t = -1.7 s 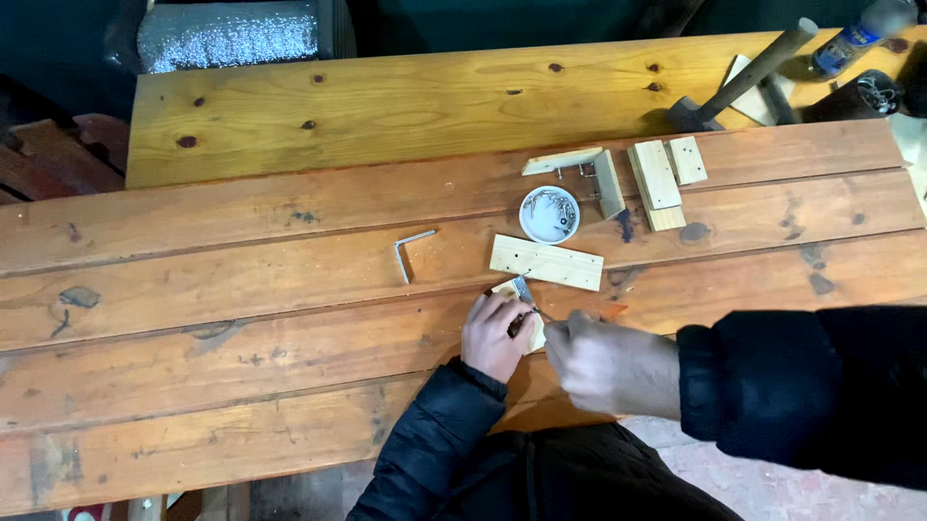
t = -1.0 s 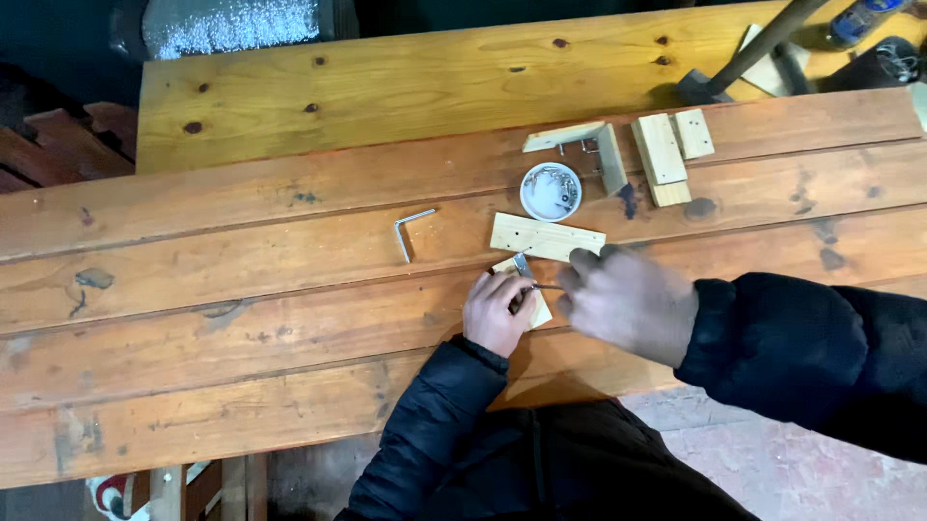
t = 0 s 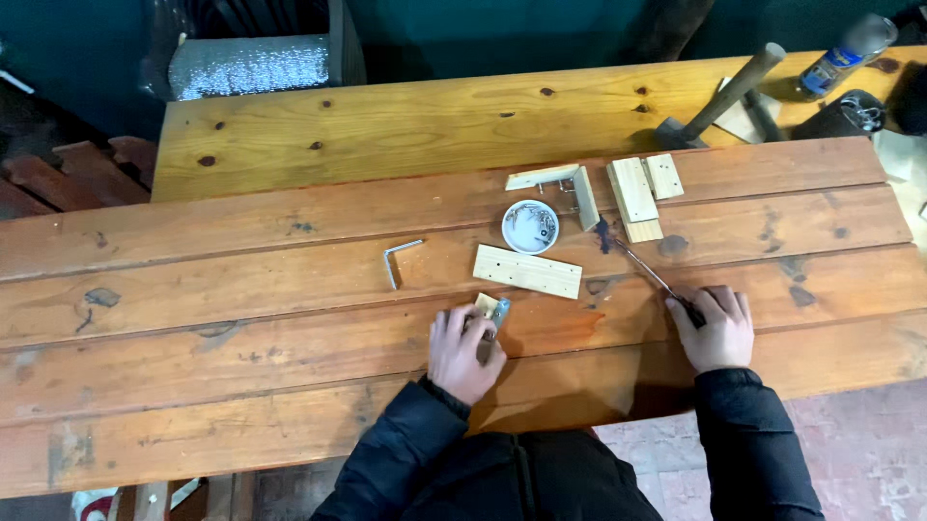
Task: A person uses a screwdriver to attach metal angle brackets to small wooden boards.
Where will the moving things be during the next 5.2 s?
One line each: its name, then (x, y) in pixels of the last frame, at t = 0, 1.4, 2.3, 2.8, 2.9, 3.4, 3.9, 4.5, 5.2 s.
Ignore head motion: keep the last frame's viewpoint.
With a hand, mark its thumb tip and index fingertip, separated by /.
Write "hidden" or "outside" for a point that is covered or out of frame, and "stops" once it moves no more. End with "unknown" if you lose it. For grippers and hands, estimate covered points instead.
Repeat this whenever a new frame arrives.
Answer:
screwdriver with black and green handle: (660, 282) (645, 265) stops
short wooden board with metal bracket: (488, 313) (460, 289) (462, 274) (483, 256) stops
long wooden board with drilled holes: (527, 272) (513, 309) (499, 307) (502, 319) stops
left hand: (495, 342)/(488, 338) (455, 309)/(466, 262) (473, 299)/(473, 289) (484, 303)/(473, 285) (483, 302)/(475, 281) (481, 303)/(475, 276) stops
right hand: (670, 300)/(687, 297) (542, 337)/(541, 317) (497, 357)/(492, 326) (517, 373)/(499, 338) (514, 374)/(496, 333) (509, 373)/(496, 332) (509, 369)/(497, 327) (507, 369)/(494, 329) (549, 238)/(549, 236)

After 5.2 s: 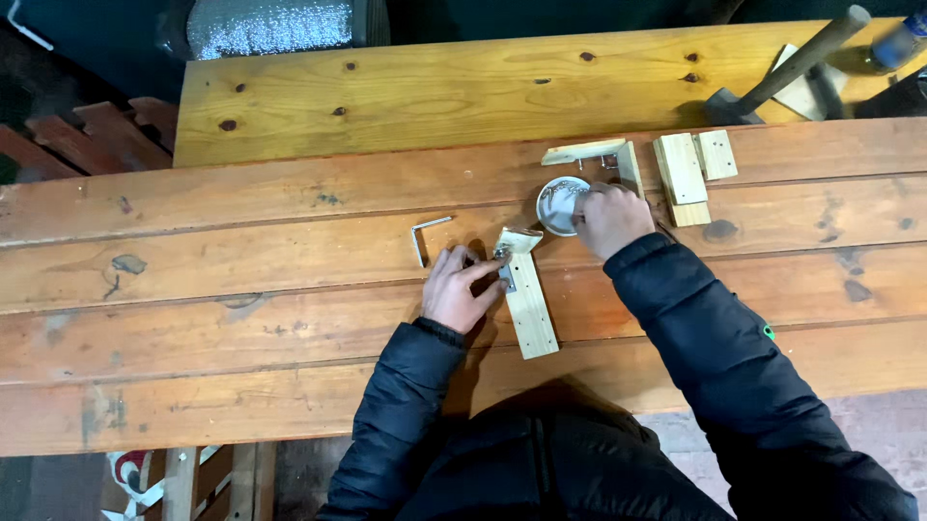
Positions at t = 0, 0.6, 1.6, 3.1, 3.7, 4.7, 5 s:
screwdriver with black and green handle: (766, 331) (766, 331) (766, 331) (766, 331) (766, 331) (556, 262) (540, 254)
right hand: (584, 219)/(585, 217) (562, 197)/(560, 192) (526, 272)/(534, 275) (507, 284)/(501, 272) (618, 273)/(633, 258) (586, 265)/(595, 231) (578, 257)/(575, 231)

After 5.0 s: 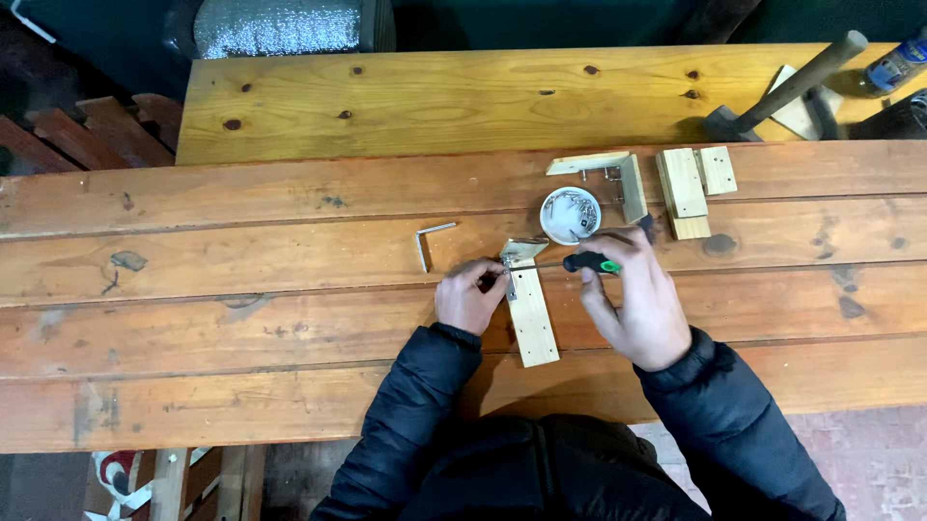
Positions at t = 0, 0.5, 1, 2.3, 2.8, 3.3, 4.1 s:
screwdriver with black and green handle: (568, 263) (559, 266) (545, 260) (523, 253) (524, 235) (527, 243) (528, 235)
right hand: (589, 267)/(588, 242) (579, 270)/(570, 250) (561, 268)/(550, 252) (541, 255)/(533, 233) (525, 250)/(536, 229) (530, 254)/(519, 220) (527, 251)/(529, 229)

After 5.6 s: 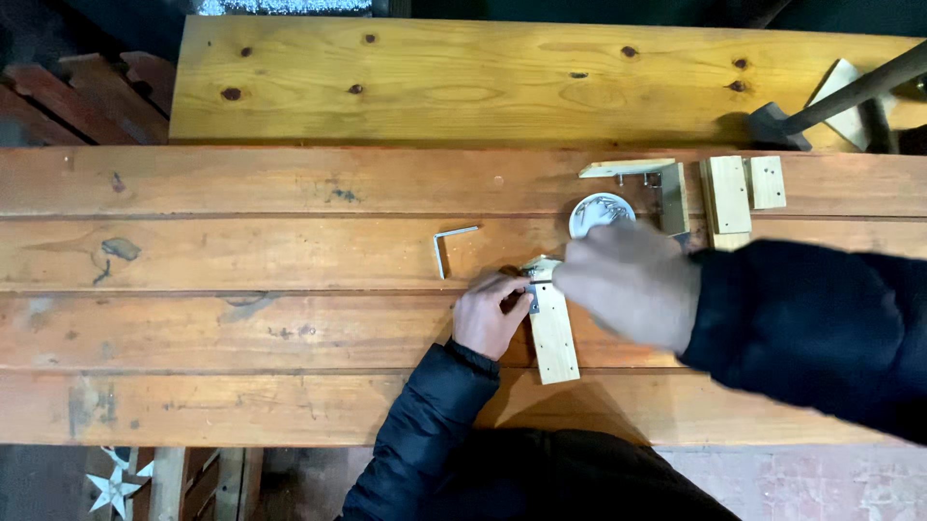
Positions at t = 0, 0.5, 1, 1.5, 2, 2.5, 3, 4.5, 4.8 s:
screwdriver with black and green handle: (550, 281) hidden hidden hidden (807, 399) (829, 452) stops
left hand: (529, 296)/(530, 283) (526, 298)/(525, 284) (528, 296)/(528, 284) (528, 299)/(528, 285) (530, 299)/(538, 283) (532, 298)/(532, 280) (529, 298)/(532, 279) (533, 304)/(538, 297) (538, 312)/(541, 307)
right hand: (593, 282)/(610, 300) (566, 270)/(581, 306) (565, 280)/(587, 316) (594, 289)/(605, 309) (741, 356)/(736, 340) (672, 259)/(678, 261) (624, 229)/(626, 231) (552, 311)/(561, 325) (555, 318)/(566, 333)

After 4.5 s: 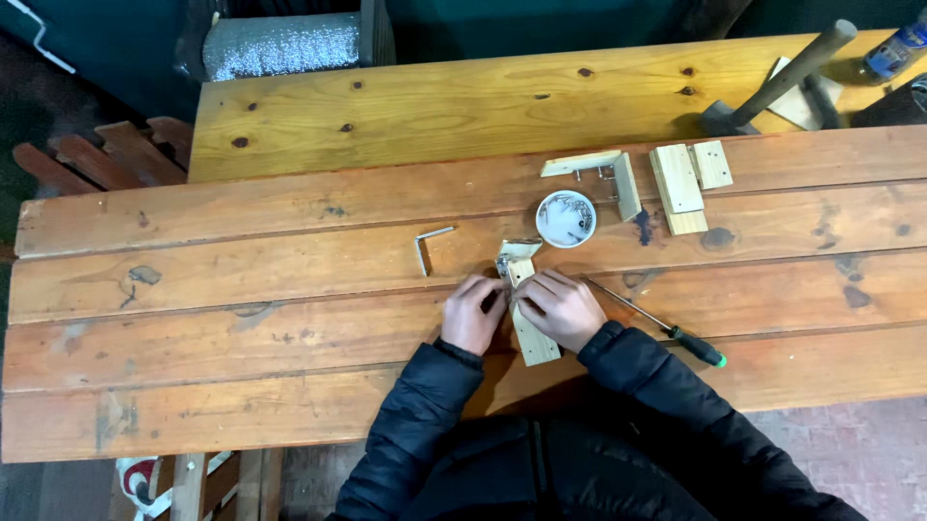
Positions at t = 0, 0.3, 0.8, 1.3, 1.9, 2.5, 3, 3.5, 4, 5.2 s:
screwdriver with black and green handle: (660, 324) (660, 324) (675, 312) (688, 301) (569, 280) (522, 291) (513, 291) (514, 291) (500, 293) (506, 294)
right hand: (516, 290)/(525, 301) (519, 295)/(529, 307) (570, 293)/(572, 290) (714, 317)/(700, 295) (604, 280)/(592, 279) (563, 288)/(564, 301) (550, 299)/(564, 310) (546, 297)/(559, 315) (550, 286)/(537, 298) (555, 302)/(561, 327)

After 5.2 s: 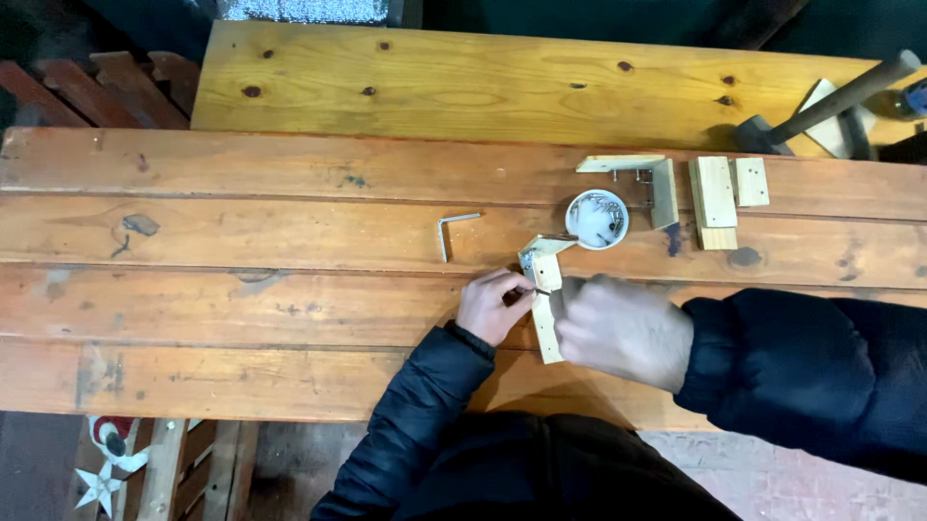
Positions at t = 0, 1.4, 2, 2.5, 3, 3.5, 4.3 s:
screwdriver with black and green handle: (547, 294) (539, 291) (540, 292) (541, 284) (544, 281) (563, 292) (706, 309)
left hand: (535, 290)/(532, 290) (536, 292)/(532, 291) (533, 291)/(532, 289) (532, 290)/(531, 288) (533, 290)/(531, 289) (539, 295)/(533, 290) (558, 299)/(560, 294)
right hand: (596, 308)/(600, 335) (586, 310)/(585, 319) (604, 292)/(583, 302) (584, 300)/(595, 316) (570, 289)/(581, 294) (587, 301)/(607, 304) (720, 328)/(725, 314)

